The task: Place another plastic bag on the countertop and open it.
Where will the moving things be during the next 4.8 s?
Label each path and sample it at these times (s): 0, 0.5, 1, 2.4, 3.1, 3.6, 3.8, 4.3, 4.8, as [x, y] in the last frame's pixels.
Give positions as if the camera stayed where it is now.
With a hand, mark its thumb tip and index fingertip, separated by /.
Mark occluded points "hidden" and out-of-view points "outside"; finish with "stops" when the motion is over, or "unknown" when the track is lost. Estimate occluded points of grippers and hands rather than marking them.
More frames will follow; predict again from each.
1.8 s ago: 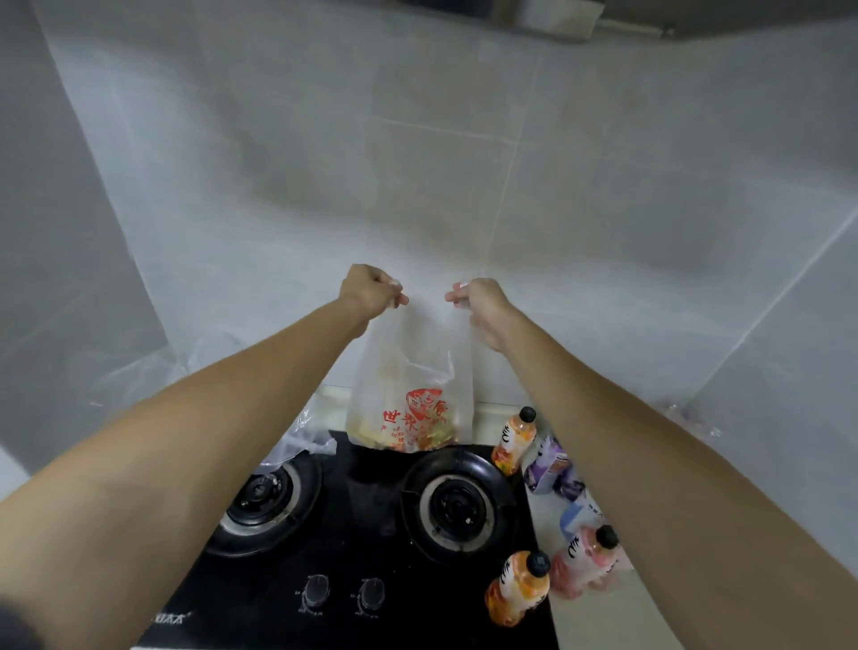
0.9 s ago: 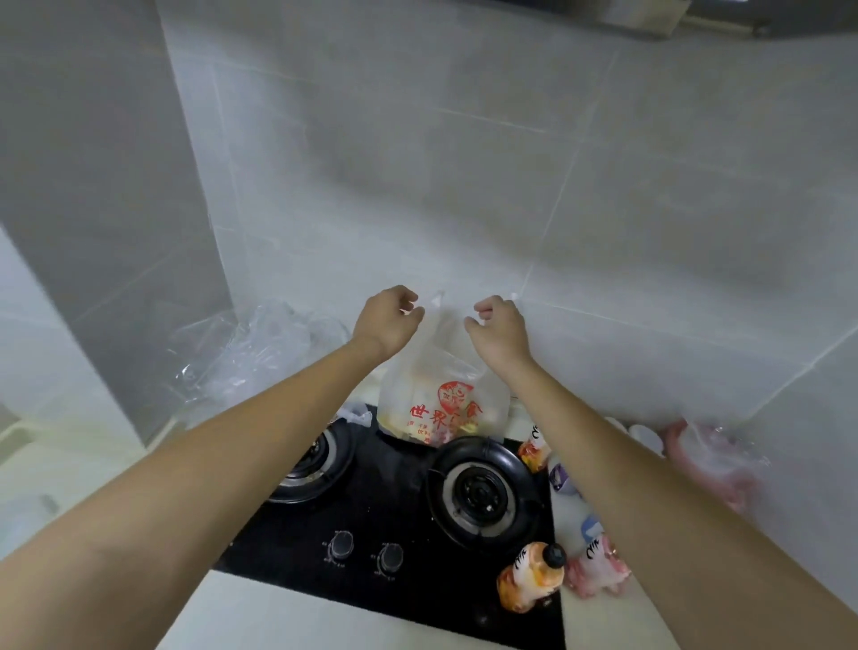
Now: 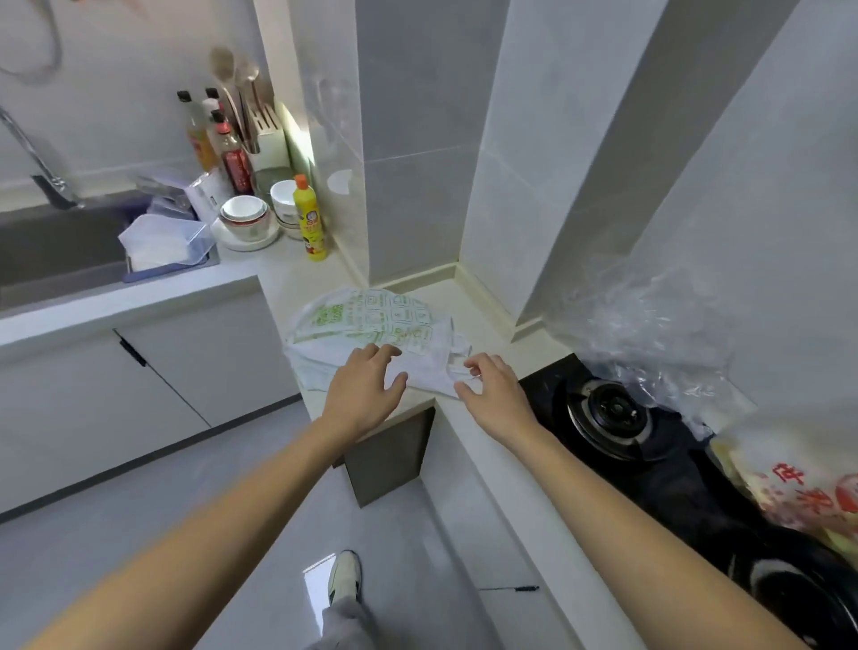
white green-printed plastic bag: [375, 335] [375, 335] [378, 340] [317, 326] [450, 411] outside outside hidden hidden
left hand: [403, 372]/[397, 352] [434, 388]/[445, 368] [429, 410]/[430, 399] [220, 389]/[219, 363] [371, 404]/[360, 394] outside/[679, 633] outside unknown
right hand: [460, 384]/[465, 368] [467, 357]/[467, 345] [472, 355]/[473, 356] [383, 342]/[380, 346] [514, 451]/[512, 468] outside outside unknown

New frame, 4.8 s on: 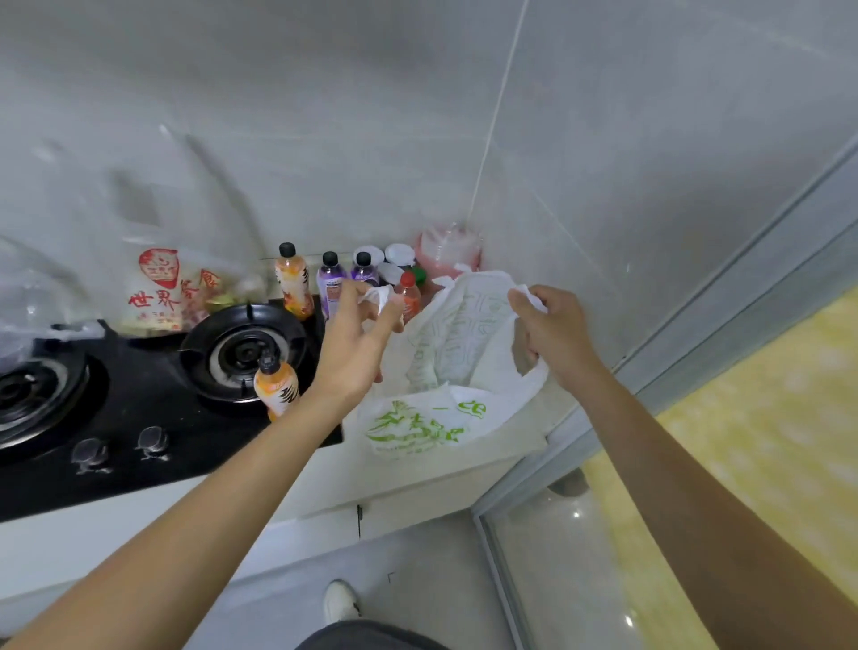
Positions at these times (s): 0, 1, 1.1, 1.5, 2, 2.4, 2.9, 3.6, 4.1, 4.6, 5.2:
white green-printed plastic bag: [453, 369] [459, 376] [455, 382] [452, 392] [442, 398] [436, 405] [438, 412] stops
left hand: [398, 293]/[381, 297] [432, 382]/[421, 367] [433, 387]/[428, 368] [437, 389]/[429, 384] [412, 402]/[430, 395] [423, 401]/[409, 405] [420, 427]/[407, 404] [422, 439]/[403, 392] [406, 436]/[387, 440] [409, 454]/[395, 409] [387, 443]/[394, 424]
right hand: [515, 295]/[537, 324] [486, 361]/[490, 360] [486, 368]/[489, 364] [477, 372]/[470, 356] [469, 383]/[474, 374] [467, 397]/[471, 396] [481, 412]/[479, 398] [488, 435]/[470, 379] [474, 413]/[486, 415] [487, 439]/[471, 388] [476, 407]/[466, 397]

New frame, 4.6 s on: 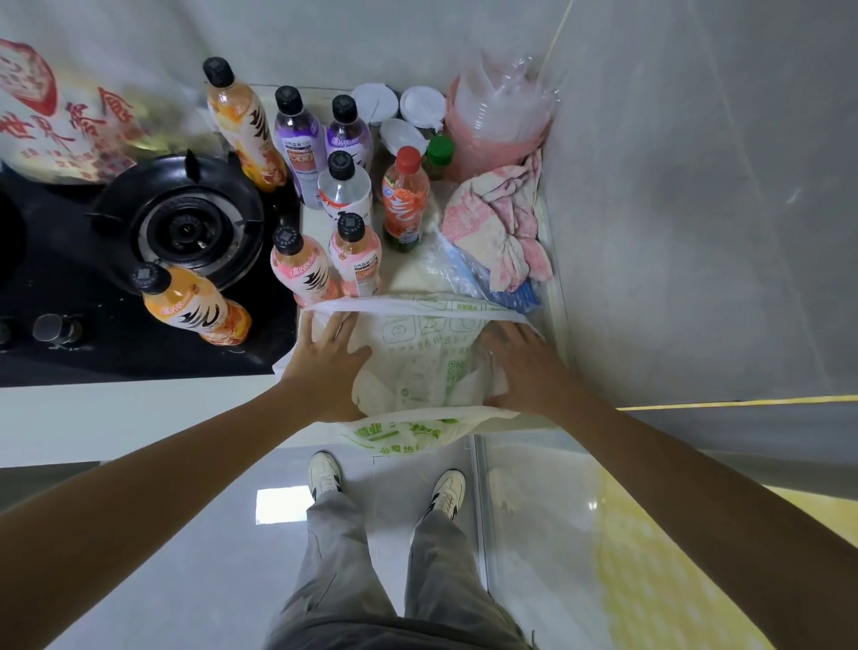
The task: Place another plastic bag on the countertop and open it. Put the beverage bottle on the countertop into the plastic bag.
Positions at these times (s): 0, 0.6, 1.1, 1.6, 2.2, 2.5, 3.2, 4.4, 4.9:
orange drink bottle with black cap: [193, 304] [193, 304] [193, 304] [193, 304] [193, 304] [193, 304] [193, 304] [192, 312] [209, 295]
pink drink bottle with black cap: [304, 269] [304, 269] [304, 269] [304, 269] [304, 269] [304, 269] [304, 269] [286, 280] [282, 263]
left hand: [370, 412]/[368, 346] [347, 389]/[360, 368] [354, 423]/[360, 358] [370, 407]/[373, 342] [383, 428]/[390, 337] [393, 423]/[395, 334] [392, 394]/[390, 332] [170, 292]/[148, 275] [208, 263]/[184, 243]
right hand: [479, 413]/[477, 337] [474, 372]/[464, 353] [454, 415]/[449, 340] [460, 383]/[450, 359] [459, 422]/[452, 335] [460, 422]/[456, 334] [471, 384]/[462, 337] [267, 255]/[285, 243] [270, 224]/[300, 221]

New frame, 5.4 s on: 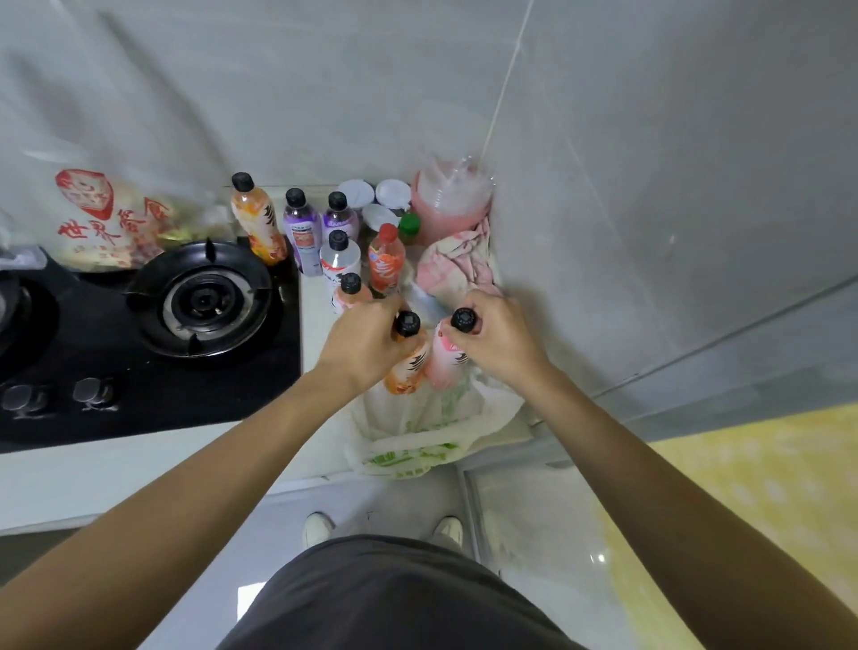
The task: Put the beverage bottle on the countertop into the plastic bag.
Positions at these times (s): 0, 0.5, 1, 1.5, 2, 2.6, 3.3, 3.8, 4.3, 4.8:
orange drink bottle with black cap: [408, 358] [427, 357] [424, 355] [419, 348] stops
peach-pink drink bottle with black cap: [351, 293] [351, 293] [351, 293] [354, 294] [356, 306] [321, 321] [384, 394] [432, 395] [438, 391] [429, 389]
red-orange bottle with red cap: [386, 259] [386, 259] [386, 259] [386, 259] [380, 264] [368, 298] [434, 394] [475, 388] [480, 389] [472, 380]
left hand: [422, 338]/[402, 327] [436, 337]/[422, 329] [441, 335]/[419, 323] [368, 285]/[349, 277] [362, 288]/[342, 283] [333, 297]/[307, 287] [402, 378]/[377, 365] [445, 379]/[431, 358] [453, 379]/[437, 359] [402, 353]/[377, 342]
right hand: [445, 328]/[464, 328] [459, 333]/[473, 330] [453, 325]/[464, 319] [395, 269]/[402, 253] [372, 250]/[384, 236] [362, 273]/[383, 269] [435, 373]/[455, 371] [471, 372]/[482, 358] [472, 365]/[484, 354] [413, 327]/[423, 314]

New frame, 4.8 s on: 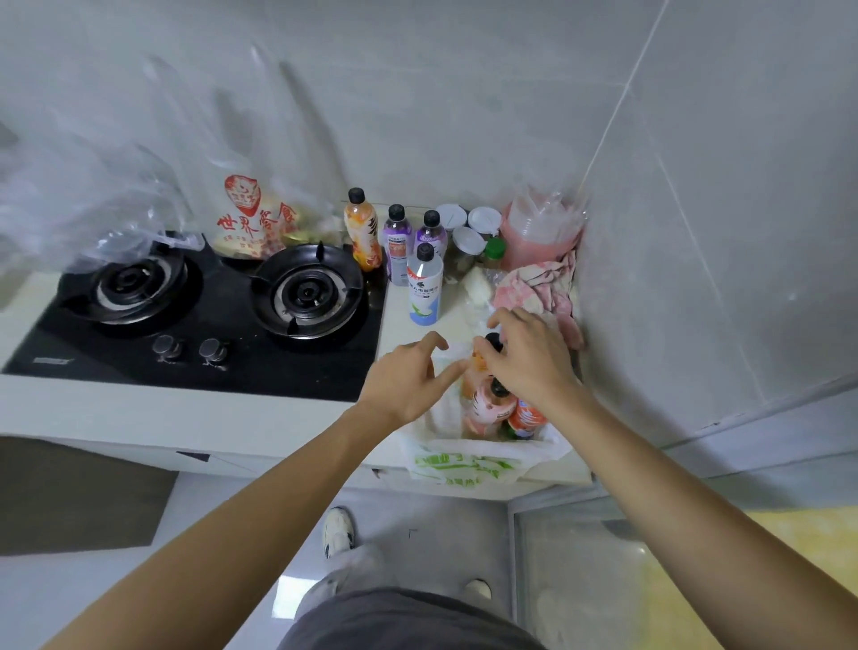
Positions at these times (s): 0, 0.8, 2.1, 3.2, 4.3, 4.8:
orange drink bottle with black cap: [363, 229] [358, 226] [389, 318] [437, 362] [447, 356] [447, 356]
purple drink bottle with black cap: [398, 244] [390, 244] [430, 354] [437, 398] [450, 399] [450, 399]
left hand: [465, 356]/[444, 345] [353, 205]/[346, 189] [395, 296]/[370, 282] [451, 356]/[436, 335] [412, 366]/[403, 353] [421, 415]/[401, 398]
right hand: [479, 336]/[491, 327] [382, 217]/[400, 205] [426, 322]/[450, 326] [443, 380]/[463, 376] [593, 374]/[589, 370] [550, 434]/[554, 422]

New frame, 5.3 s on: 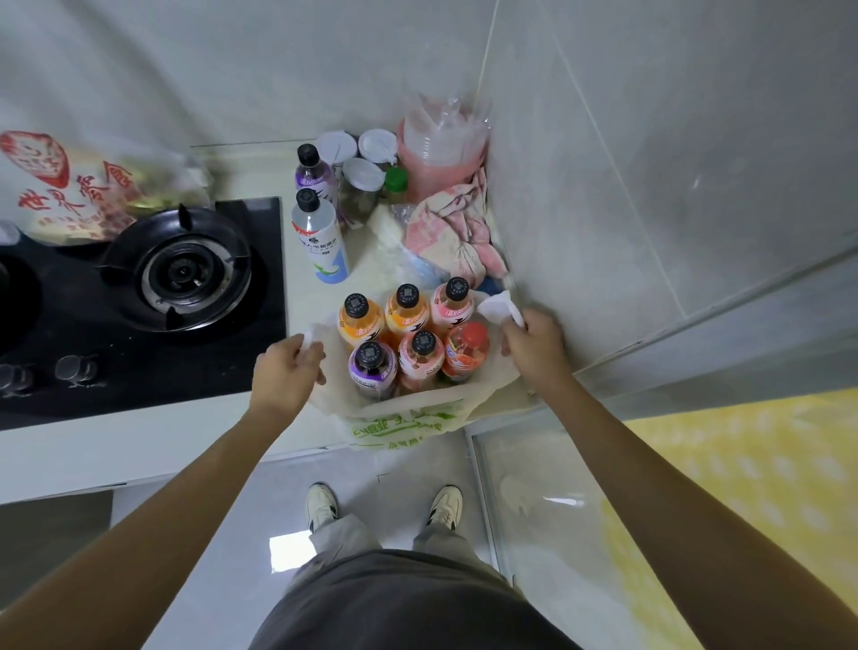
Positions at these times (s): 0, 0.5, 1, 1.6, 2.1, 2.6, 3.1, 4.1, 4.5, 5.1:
purple drink bottle with black cap: [315, 173] [315, 173] [315, 173] [315, 173] [315, 173] [315, 173] [315, 173] [306, 175] [335, 191] [454, 258]
white and blue bottle with black cap: [319, 236] [319, 236] [319, 236] [319, 236] [319, 236] [319, 236] [319, 236] [322, 240] [306, 232] [301, 221]
left hand: [315, 346]/[319, 366] [301, 298]/[309, 297] [290, 267]/[307, 267] [302, 298]/[308, 272] [372, 396]/[364, 363] [355, 457]/[355, 465] [386, 458]/[385, 420] [316, 212]/[311, 177] [302, 207]/[284, 193] [277, 141]/[227, 128]
right hand: [509, 324]/[507, 340] [522, 260]/[509, 271] [539, 217]/[522, 228] [527, 255]/[518, 269] [520, 323]/[519, 309] [502, 425]/[509, 443] [464, 400]/[466, 392] [315, 173]/[302, 151] [325, 160]/[337, 143] [474, 196]/[497, 175]

